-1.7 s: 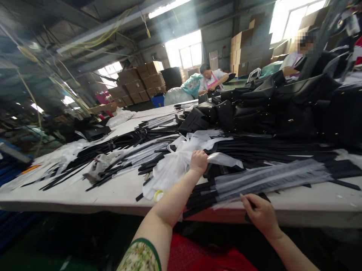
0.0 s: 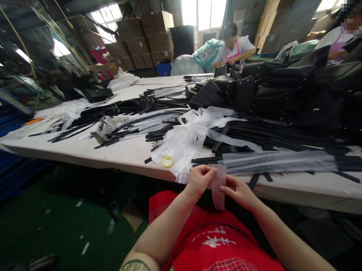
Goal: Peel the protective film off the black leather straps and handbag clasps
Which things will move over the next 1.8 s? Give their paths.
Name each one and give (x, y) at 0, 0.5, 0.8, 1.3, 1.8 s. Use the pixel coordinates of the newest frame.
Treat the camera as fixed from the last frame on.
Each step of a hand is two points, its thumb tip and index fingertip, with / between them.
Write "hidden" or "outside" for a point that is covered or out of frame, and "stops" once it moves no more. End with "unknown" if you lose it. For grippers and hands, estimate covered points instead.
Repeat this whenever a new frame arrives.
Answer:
translucent plastic sleeve: (218, 188) (219, 193) (221, 195) (226, 196) (217, 193)
left hand: (218, 169)/(215, 173) (225, 180)/(222, 179) (225, 180)/(219, 185) (229, 181)/(219, 185) (218, 183)/(213, 188)
right hand: (220, 188)/(216, 181) (220, 188)/(218, 190) (221, 191)/(222, 195) (221, 191)/(225, 199) (229, 156)/(228, 160)

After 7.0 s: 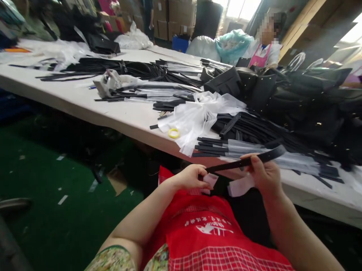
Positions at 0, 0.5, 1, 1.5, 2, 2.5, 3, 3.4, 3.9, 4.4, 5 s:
translucent plastic sleeve: (209, 181) (201, 177) (222, 174) (225, 175) (216, 179) (220, 179) (226, 177) (251, 175) (275, 156) (270, 152) (270, 152)
black leather strap: (249, 160) (264, 160) (258, 164) (248, 161) (236, 170) (239, 170) (233, 174) (285, 172) (271, 156) (267, 153) (267, 153)
translucent plastic sleeve: (242, 185) (258, 186) (259, 194) (240, 198) (244, 195) (252, 192) (247, 204) (304, 196) (325, 175) (246, 180) (221, 183)
left hand: (213, 190)/(203, 186) (204, 184)/(198, 182) (223, 179)/(220, 179) (220, 174)/(221, 182) (220, 173)/(215, 184) (226, 172)/(220, 183) (230, 173)/(224, 183) (211, 187)/(208, 185) (252, 155)/(254, 145) (246, 182)/(238, 182) (205, 187)/(202, 181)
right hand: (249, 159)/(238, 160) (275, 156)/(261, 157) (250, 162)/(245, 166) (228, 171)/(226, 177) (240, 161)/(231, 160) (249, 159)/(237, 158) (228, 174)/(222, 170) (338, 158)/(322, 164) (327, 151)/(318, 155) (247, 173)/(243, 162) (235, 182)/(232, 175)

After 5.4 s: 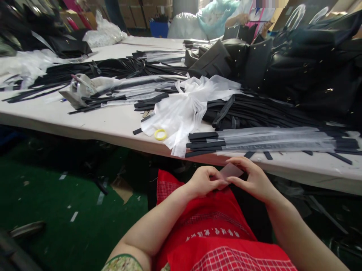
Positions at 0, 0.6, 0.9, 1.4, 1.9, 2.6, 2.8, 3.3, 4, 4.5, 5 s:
translucent plastic sleeve: (229, 172) (210, 176) (208, 168) (207, 172) (205, 176) (257, 214) (245, 206) (226, 194) (214, 185) (216, 187) (225, 182)
black leather strap: hidden hidden hidden (267, 119) (360, 103) (322, 181) (278, 168) (281, 170) (281, 173) (282, 174) (281, 162)
left hand: (230, 183)/(225, 188) (220, 165)/(213, 167) (215, 165)/(209, 171) unknown
right hand: (226, 179)/(225, 165) (211, 178)/(212, 188) (210, 173)/(207, 179) (230, 106)/(226, 109) (334, 94)/(315, 99) (356, 167)/(319, 164) (259, 179)/(249, 177) (260, 172)/(250, 172) (296, 170)/(282, 167) (284, 171)/(271, 170) (252, 169)/(241, 166)

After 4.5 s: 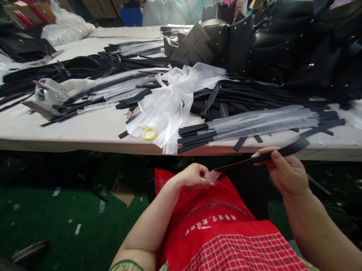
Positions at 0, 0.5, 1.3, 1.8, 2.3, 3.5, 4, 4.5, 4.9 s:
translucent plastic sleeve: (212, 177) (219, 171) (222, 168) (226, 167) (227, 160) (262, 120) stops
black leather strap: (271, 155) (271, 143) (271, 143) (243, 153) (238, 152) (258, 121) stops
translucent plastic sleeve: hidden hidden hidden hidden hidden (211, 72) (210, 71) (248, 79) (231, 151)
left hand: (215, 185)/(209, 183) (226, 175)/(221, 179) (230, 166)/(224, 175) (234, 164)/(226, 174) (238, 154)/(232, 164) (205, 109)/(202, 107) (197, 84)/(195, 86) (214, 88)/(210, 97) (212, 164)/(214, 171)
right hand: (273, 153)/(261, 153) (243, 155)/(233, 153) (249, 149)/(238, 148) (248, 151)/(237, 147) (241, 151)/(225, 148) unknown

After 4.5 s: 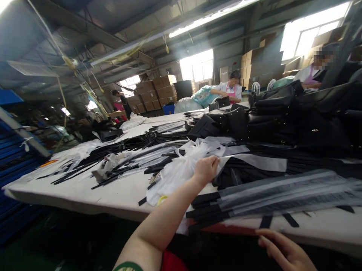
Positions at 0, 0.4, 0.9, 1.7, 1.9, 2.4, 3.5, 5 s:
translucent plastic sleeve: (243, 158) (247, 242) (229, 240) outside outside hidden (229, 267) (215, 255)
left hand: (219, 162)/(218, 167) (231, 260)/outside (239, 264)/(237, 254) (211, 236)/(204, 227) (170, 203)/(165, 201) (168, 209)/(166, 202) (230, 248)/(227, 255) (225, 263)/(222, 270)
right hand: (259, 239)/(251, 226) (258, 224)/(251, 208) outside outside outside unknown

